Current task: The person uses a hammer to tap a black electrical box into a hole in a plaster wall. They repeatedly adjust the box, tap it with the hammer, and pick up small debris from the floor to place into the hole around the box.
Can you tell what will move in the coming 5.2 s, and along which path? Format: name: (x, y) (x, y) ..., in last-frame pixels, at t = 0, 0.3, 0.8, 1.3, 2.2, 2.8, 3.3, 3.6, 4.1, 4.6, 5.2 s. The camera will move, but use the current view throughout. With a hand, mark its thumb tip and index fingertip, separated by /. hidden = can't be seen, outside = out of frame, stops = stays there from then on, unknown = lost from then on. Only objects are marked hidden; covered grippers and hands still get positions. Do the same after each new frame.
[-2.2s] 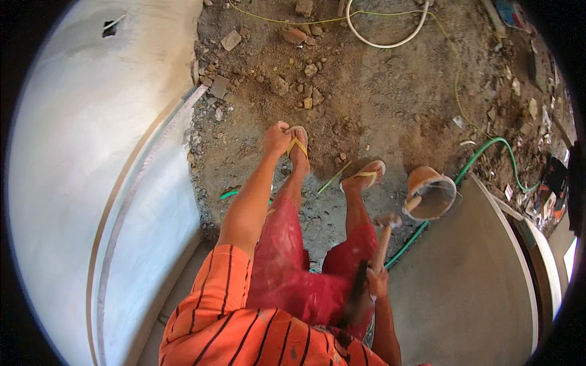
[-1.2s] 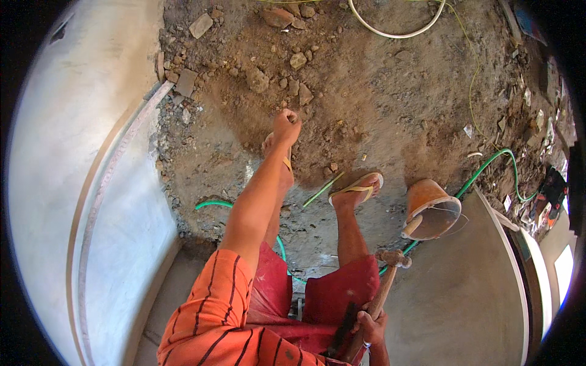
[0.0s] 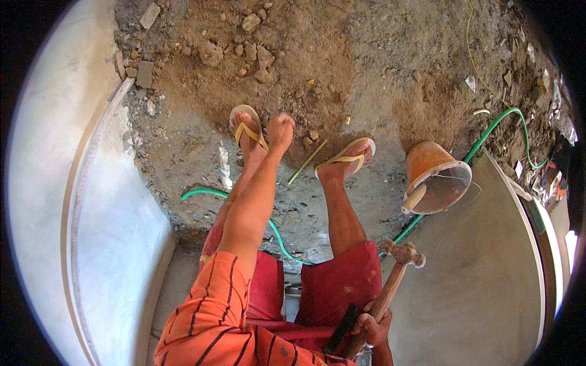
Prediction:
handful of small stones: (283, 121) (285, 136) (295, 125) (296, 97) hidden hidden outside outside outside outside outside
left hand: (290, 120)/(290, 126) (294, 139)/(286, 133) (301, 120)/(303, 127) (306, 93)/(292, 98) unknown

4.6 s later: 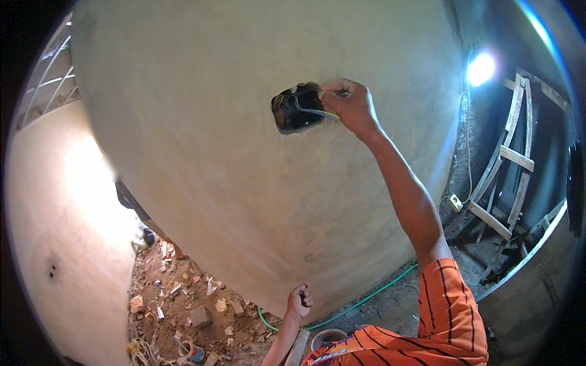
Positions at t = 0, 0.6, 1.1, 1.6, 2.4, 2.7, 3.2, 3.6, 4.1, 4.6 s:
handful of small stones: (304, 296) (318, 286) (330, 283) (317, 286) (314, 276) (312, 269) (308, 277) (298, 286) (303, 287) (307, 288)
small stone chip: hidden hidden hidden hidden hidden (332, 261) (321, 153) (314, 72) (313, 84) (315, 84)
left hand: (303, 286)/(305, 286) (315, 280)/(318, 277) (328, 277)/(332, 272) (315, 278)/(322, 274) (309, 276)/(310, 272) (304, 275)/(305, 269) (301, 277)/(302, 273) (294, 285)/(294, 280) (298, 286)/(298, 282) (302, 287)/(302, 283)
right hand: (324, 95)/(325, 93) (344, 255)/(345, 255) (335, 281)/(334, 275) (322, 282)/(320, 273) (317, 283)/(324, 276) (328, 251)/(334, 245) (327, 156)/(329, 145) (317, 74)/(312, 64) (313, 86)/(310, 81) (311, 80)/(311, 70)

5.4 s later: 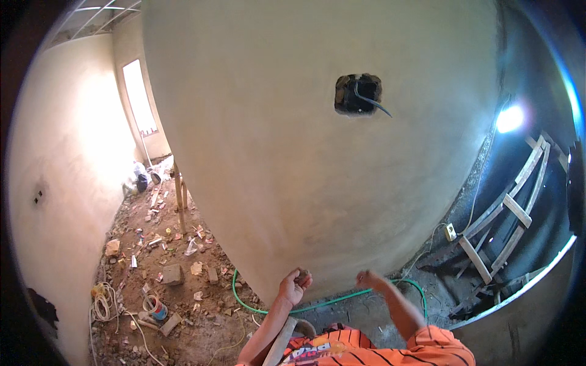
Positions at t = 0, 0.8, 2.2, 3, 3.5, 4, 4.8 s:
handful of small stones: (301, 278) (314, 281) hidden hidden hidden hidden hidden
left hand: (296, 271)/(299, 269) (316, 277)/(318, 275) (315, 274)/(316, 270) (311, 274)/(313, 271) stops
right hand: (358, 283)/(358, 279) (323, 283)/(322, 275) (355, 113)/(355, 104) (346, 108)/(353, 101) (357, 106)/(365, 94) (341, 164)/(344, 162) (389, 134)/(388, 124)

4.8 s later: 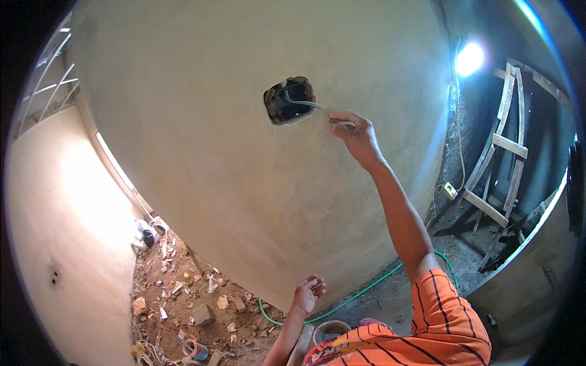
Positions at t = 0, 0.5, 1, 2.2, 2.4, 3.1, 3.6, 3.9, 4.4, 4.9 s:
wooden-handled hammer: (301, 345) (300, 347) (298, 346) (296, 346) (292, 355) (316, 252) (372, 172) (350, 162) (366, 166) (318, 175)
small stone fragment: (333, 123) (281, 121) (274, 121) stops
left hand: (314, 282)/(315, 277) (309, 284)/(309, 279) (310, 281)/(311, 277) (295, 281)/(295, 277) (274, 280)/(274, 275) (264, 342)/(269, 342) (296, 363)/outside (282, 357)/(282, 359) (292, 361)/(293, 363) (285, 353)/(287, 353)
right hand: (335, 128)/(332, 119) (285, 123)/(285, 116) (280, 122)/(281, 114) (268, 256)/(267, 248) (305, 361)/(291, 359) (301, 277)/(297, 269) (456, 232)/(429, 200) (389, 181)/(365, 161) (421, 188)/(404, 174) (311, 168)/(311, 169)

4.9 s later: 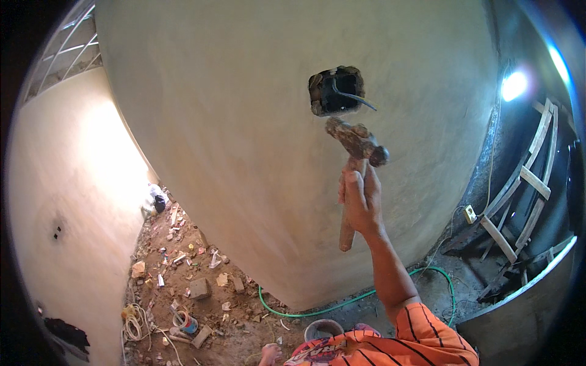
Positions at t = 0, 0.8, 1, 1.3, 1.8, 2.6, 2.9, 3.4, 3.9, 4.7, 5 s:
wooden-handled hammer: (354, 178) (339, 166) (335, 187) (358, 306) (377, 358) outside outside outside outside stops
left hand: (275, 345)/(277, 346) (282, 355)/(278, 355) (282, 347)/(282, 348) (277, 347)/(278, 347) (327, 329)/(323, 325) (357, 333)/(356, 333) (383, 347)/(380, 346) (420, 362)/(421, 360) (434, 360)/(433, 359) outside outside
right hand: (349, 171)/(347, 171) (331, 152)/(332, 154) (320, 190)/(324, 178) (329, 308)/(329, 300) (349, 352)/(351, 352) (388, 347)/(385, 352) (411, 360)/(410, 365) outside outside stops

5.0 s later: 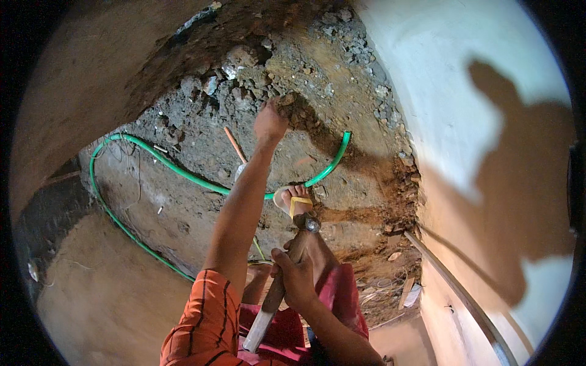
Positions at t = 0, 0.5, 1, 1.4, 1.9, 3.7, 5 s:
wooden-handled hammer: (284, 276) (281, 278) (281, 276) (269, 286) (232, 330) outside outside
gray rubble piece: hidden (263, 90) (257, 94) (210, 150) (183, 341) hidden hidden
left hand: (283, 112)/(275, 100) (267, 102)/(273, 92) (263, 93)/(265, 94) (206, 155)/(206, 139) (183, 347)/(183, 335) outside outside
right hand: (275, 253)/(286, 249) (274, 253)/(284, 249) (273, 254)/(281, 252) (264, 256)/(271, 250) (217, 326)/(212, 307) unknown

